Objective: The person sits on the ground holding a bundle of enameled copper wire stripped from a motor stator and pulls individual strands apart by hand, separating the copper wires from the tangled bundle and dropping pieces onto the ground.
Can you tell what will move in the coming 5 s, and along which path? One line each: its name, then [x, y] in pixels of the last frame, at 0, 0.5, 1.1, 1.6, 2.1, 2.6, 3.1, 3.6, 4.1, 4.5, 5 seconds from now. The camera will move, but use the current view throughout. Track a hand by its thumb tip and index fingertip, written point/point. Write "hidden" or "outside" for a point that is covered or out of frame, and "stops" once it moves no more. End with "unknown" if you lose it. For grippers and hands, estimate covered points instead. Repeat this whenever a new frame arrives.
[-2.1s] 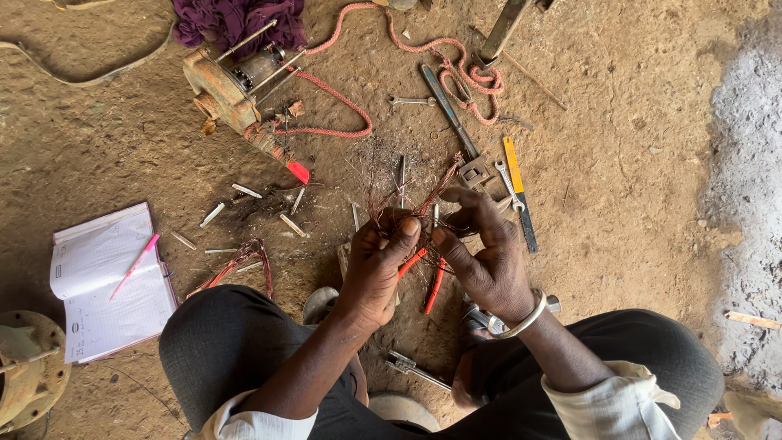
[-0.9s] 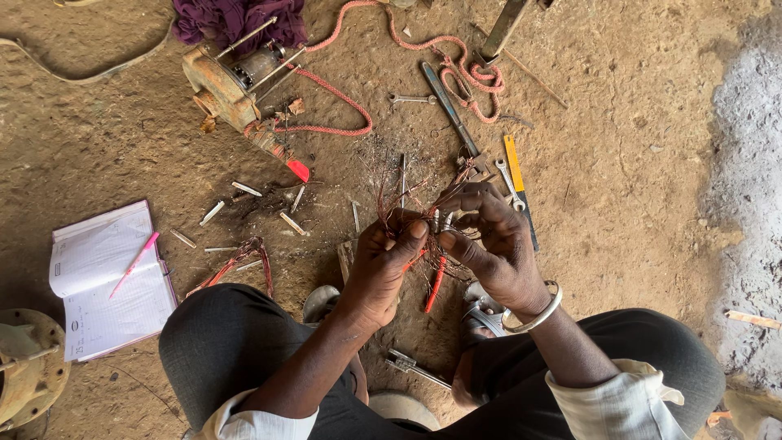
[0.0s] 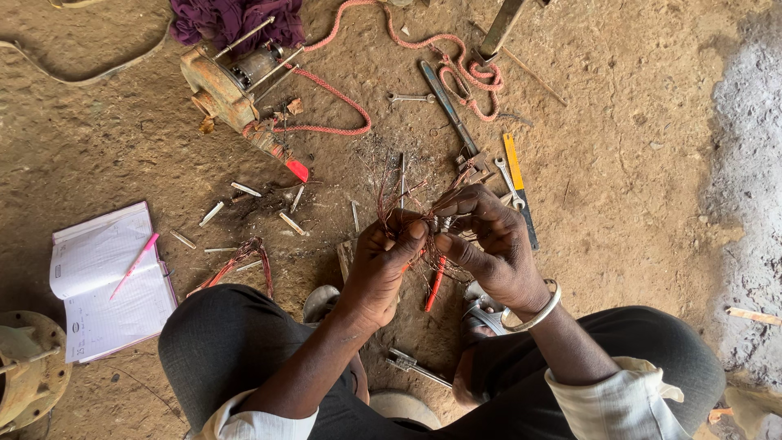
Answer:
left hand: [417, 230]/[423, 229] [420, 228]/[425, 230] [436, 239]/[437, 236] [439, 241]/[440, 238] [432, 232]/[429, 236] [431, 234]/[429, 238] [427, 233]/[431, 224] [426, 228]/[432, 227] [420, 223]/[427, 219] stops
right hand: [440, 243]/[440, 214] [445, 239]/[446, 204] [458, 223]/[457, 218] [459, 231]/[456, 224] [463, 228]/[459, 218] [461, 229]/[457, 217] [471, 216]/[469, 207] [465, 211]/[492, 160] [456, 215]/[465, 186] [451, 221]/[439, 203] [454, 222]/[439, 203]

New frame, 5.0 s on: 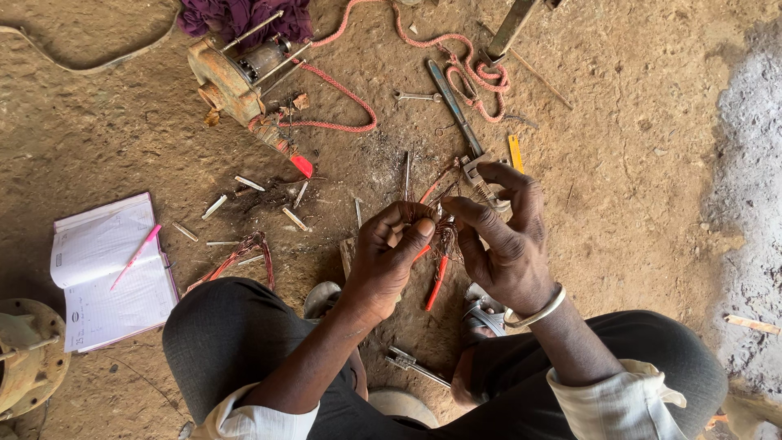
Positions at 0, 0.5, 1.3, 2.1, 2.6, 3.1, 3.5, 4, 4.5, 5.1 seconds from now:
left hand: [428, 225]/[432, 221] [433, 229]/[435, 224] [433, 231]/[437, 224] [435, 229]/[439, 224] [432, 225]/[438, 222] [433, 225]/[438, 223] [436, 227]/[439, 225] [413, 215]/[421, 202] [421, 219]/[430, 207] [437, 227]/[440, 217]
right hand: [461, 221]/[448, 202] [460, 226]/[454, 213] [459, 226]/[454, 207] [463, 232]/[455, 219] [459, 231]/[456, 214] [458, 229]/[453, 212] [462, 229]/[451, 206] [464, 229]/[462, 222] [461, 233]/[459, 201] [454, 264]/[449, 193]

